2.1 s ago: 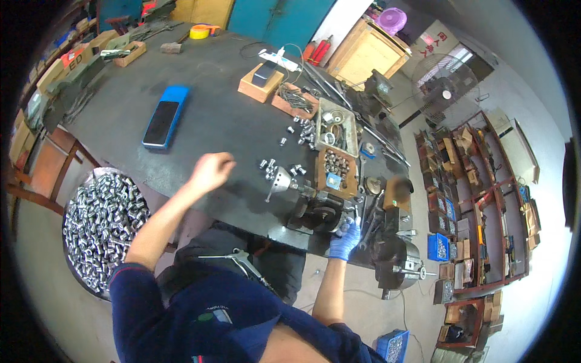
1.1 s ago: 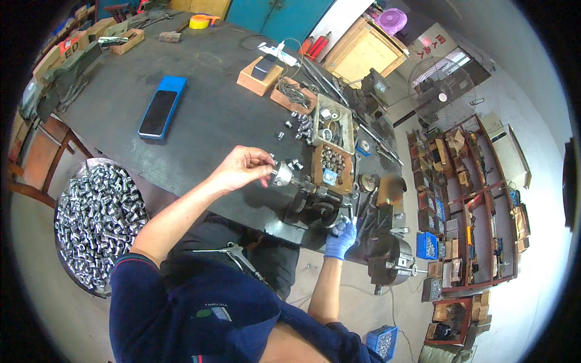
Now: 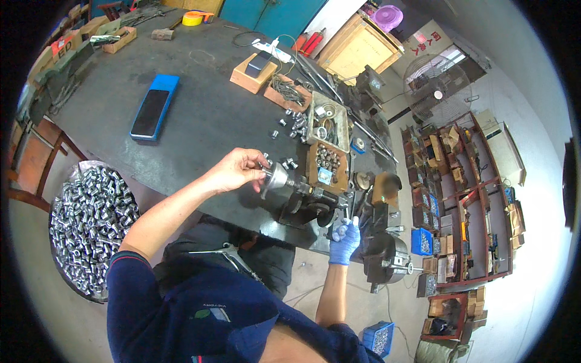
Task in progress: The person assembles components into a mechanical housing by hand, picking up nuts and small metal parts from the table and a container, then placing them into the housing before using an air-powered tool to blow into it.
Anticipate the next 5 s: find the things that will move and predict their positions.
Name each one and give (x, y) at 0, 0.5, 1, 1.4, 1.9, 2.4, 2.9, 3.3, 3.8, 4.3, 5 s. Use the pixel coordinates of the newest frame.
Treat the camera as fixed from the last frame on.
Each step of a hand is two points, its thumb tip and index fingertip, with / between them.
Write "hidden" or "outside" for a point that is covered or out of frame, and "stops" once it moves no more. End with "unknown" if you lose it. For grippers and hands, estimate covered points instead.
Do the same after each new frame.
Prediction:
hand crank handle: (337, 225) (346, 195) (332, 219) (351, 196) (334, 214) (351, 218) (335, 218) (330, 222) (330, 222) (331, 224) (335, 228)
small metal fitting: hidden hidden hidden hidden hidden hidden hidden hidden hidden (248, 173) (266, 172)
left hand: (265, 174)/(269, 170) (264, 179)/(267, 170) (264, 179)/(266, 171) (266, 171)/(266, 168) (260, 168)/(260, 166) (87, 198)/(85, 195) (224, 171)/(222, 164) (261, 170)/(262, 163) (246, 183)/(253, 172) (248, 182)/(248, 176) (263, 178)/(267, 171)
right hand: (359, 219)/(347, 221) (368, 180)/(359, 183) (344, 203)/(339, 201) (375, 184)/(367, 185) (352, 197)/(345, 202) (391, 211)/(379, 205) (352, 210)/(343, 212) (350, 218)/(341, 219) (350, 219)/(340, 220) (351, 219)/(341, 220) (366, 223)/(352, 225)

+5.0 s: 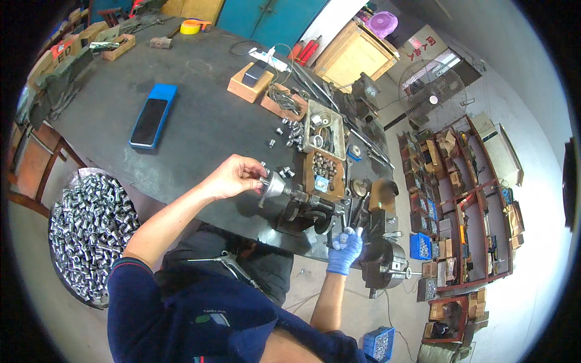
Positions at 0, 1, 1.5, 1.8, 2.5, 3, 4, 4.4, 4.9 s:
hand crank handle: (332, 234) (331, 234) (344, 224) (345, 225) (336, 210) (344, 229) (331, 230) stops
left hand: (260, 186)/(264, 179) (262, 184)/(264, 180) (263, 182)/(263, 179) (263, 178)/(260, 178) (267, 169)/(254, 190) (267, 169)/(256, 192) (124, 186)/(124, 177) (262, 190)/(263, 182) (226, 194)/(229, 186)
right hand: (363, 229)/(349, 231) (356, 227)/(343, 229) (378, 218)/(362, 218) (378, 220)/(363, 219) (349, 195)/(341, 200) (381, 226)/(368, 225) (350, 221)/(340, 223) (349, 225)/(338, 226) (350, 227)/(338, 227)

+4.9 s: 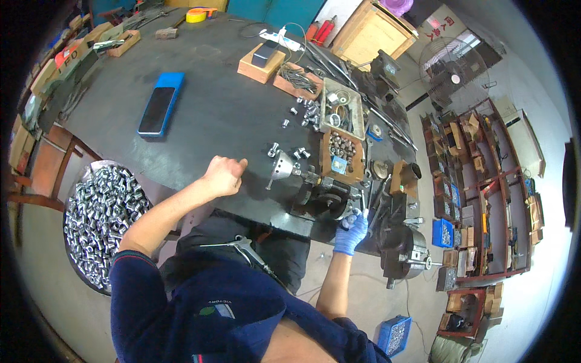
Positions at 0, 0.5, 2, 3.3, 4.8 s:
hand crank handle: (346, 217) (349, 219) (354, 200) (368, 193) (348, 214)
small metal fitting: hidden (235, 171) (273, 164) (188, 164) hidden
left hand: (239, 177)/(241, 168) (236, 179)/(233, 176) (270, 170)/(276, 158) (185, 165)/(184, 163) (232, 172)/(230, 167)
right hand: (369, 211)/(357, 211) (371, 210)/(360, 212) (363, 187)/(355, 184) (399, 181)/(388, 179) (367, 205)/(358, 208)

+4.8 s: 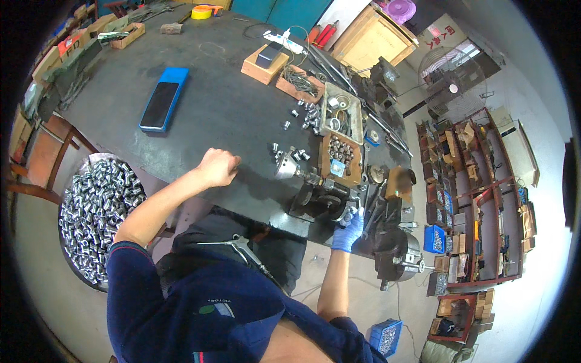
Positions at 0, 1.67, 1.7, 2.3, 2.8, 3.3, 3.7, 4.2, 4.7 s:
hand crank handle: (345, 217) (363, 208) (364, 204) (347, 214) (358, 191) (344, 212) (362, 196) (345, 212) (340, 217)
conical metal chuck: (287, 167) (287, 167) (286, 166) (287, 169) (285, 166) (271, 166) (277, 165) (286, 166) (286, 166)
small metal fitting: hidden (275, 163) (275, 163) (277, 164) (276, 162) (266, 162) (141, 171) hidden hidden
left hand: (233, 171)/(231, 166) (272, 168)/(277, 158) (272, 167)/(277, 157) (272, 171)/(277, 160) (274, 162)/(275, 157) (263, 158)/(263, 154) (132, 173)/(132, 174) (244, 137)/(242, 135) (269, 148)/(267, 145)
right hand: (364, 209)/(355, 211) (396, 201)/(381, 201) (399, 195)/(383, 196) (362, 204)/(355, 203) (382, 172)/(376, 176) (361, 204)/(352, 206) (388, 183)/(383, 183) (361, 205)/(355, 206) (358, 211)/(350, 212)

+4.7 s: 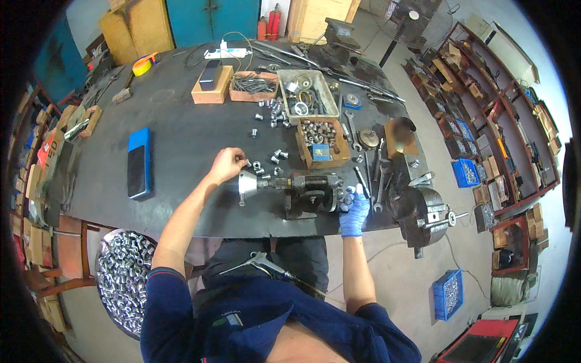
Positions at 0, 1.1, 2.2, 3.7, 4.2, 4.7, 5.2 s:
hand crank handle: (344, 199) (352, 197) (355, 192) (344, 207) (349, 175) (341, 188) (342, 199)
small metal fitting: (247, 162) (235, 184) (235, 185) (233, 188) (155, 230) hidden hidden
left hand: (246, 162)/(244, 160) (238, 183)/(240, 176) (241, 188)/(241, 178) (230, 177)/(232, 192) (150, 226)/(151, 235) (210, 185)/(212, 178) (241, 172)/(246, 164)
right hand: (360, 186)/(352, 190) (367, 182)/(357, 187) (390, 174)/(373, 182) (373, 186)/(362, 191) (376, 150)/(368, 149) (354, 174)/(348, 178) (357, 185)/(351, 187)

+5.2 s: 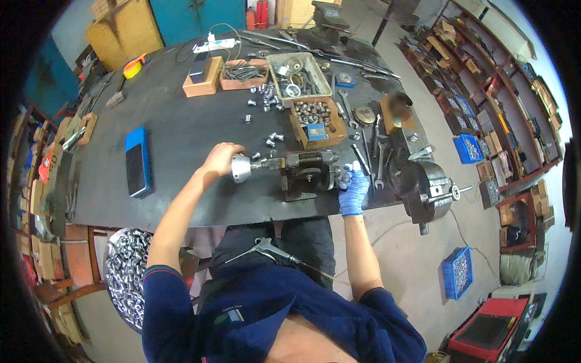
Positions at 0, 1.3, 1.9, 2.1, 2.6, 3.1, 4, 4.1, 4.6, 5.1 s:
hand crank handle: (342, 178) (351, 144) (347, 149) (349, 143) (341, 154) (347, 184) (344, 178) (345, 179) (348, 176) (352, 181)
conical metal chuck: (241, 167) (261, 162) (264, 160) (249, 165) (254, 163) (242, 168) stops
small metal fitting: hidden hidden hidden hidden hidden (251, 152) (233, 159) (231, 160) (229, 171) (230, 169)
left hand: (238, 159)/(243, 150) (239, 175)/(240, 162) (239, 164)/(242, 166) (232, 160)/(237, 171) (228, 165)/(230, 166) (134, 258)/(130, 259) (243, 156)/(241, 152) (234, 158)/(231, 155) (231, 168)/(234, 162) (237, 174)/(238, 161)
right hand: (356, 163)/(350, 166) (370, 113)/(357, 122) (352, 129)/(345, 135) (372, 113)/(361, 121) (347, 135)/(342, 141) (382, 170)/(370, 171) (361, 165)/(353, 168) (363, 164)/(354, 168) (368, 160)/(356, 166) (377, 163)/(364, 169)

